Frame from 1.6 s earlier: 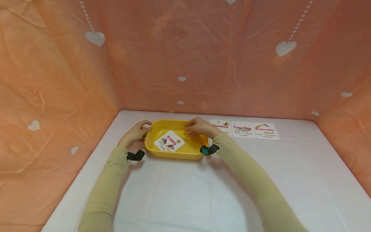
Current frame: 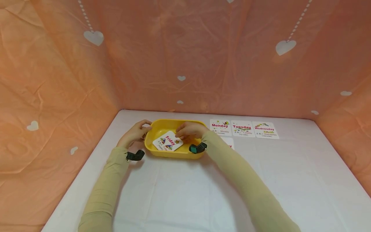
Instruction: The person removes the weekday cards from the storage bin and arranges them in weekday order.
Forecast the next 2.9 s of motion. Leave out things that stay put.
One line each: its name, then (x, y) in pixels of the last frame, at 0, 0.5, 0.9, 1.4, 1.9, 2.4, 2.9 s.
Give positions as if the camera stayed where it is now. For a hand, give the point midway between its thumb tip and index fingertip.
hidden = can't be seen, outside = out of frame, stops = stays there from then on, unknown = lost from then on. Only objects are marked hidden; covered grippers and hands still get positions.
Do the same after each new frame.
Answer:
Friday card: (168, 141) (168, 139) (168, 139) (171, 139) (172, 140) (174, 138) (177, 138)
right hand: (174, 135) (174, 136) (173, 136) (177, 136) (179, 138) (181, 136) (183, 133)

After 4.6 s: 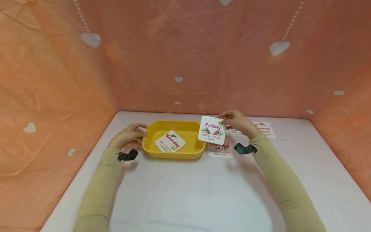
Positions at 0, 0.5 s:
Friday card: (212, 130) (228, 134)
right hand: (218, 120) (233, 125)

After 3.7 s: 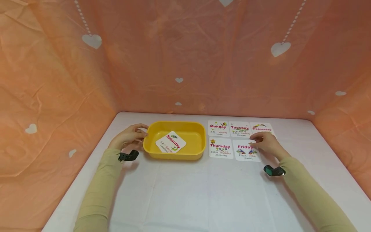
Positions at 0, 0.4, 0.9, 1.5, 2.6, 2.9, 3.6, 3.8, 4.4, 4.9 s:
right hand: (248, 142) (250, 136) (239, 128) (216, 123) (184, 127) (181, 130) (177, 133) (176, 134) (171, 136) (170, 138)

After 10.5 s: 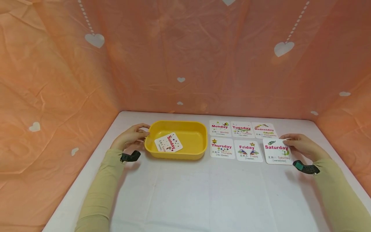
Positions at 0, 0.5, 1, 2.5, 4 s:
Saturday card: (278, 151) (275, 151) (275, 152) (274, 152) (268, 150)
right hand: (278, 140) (277, 142) (277, 143) (278, 145) (232, 128)

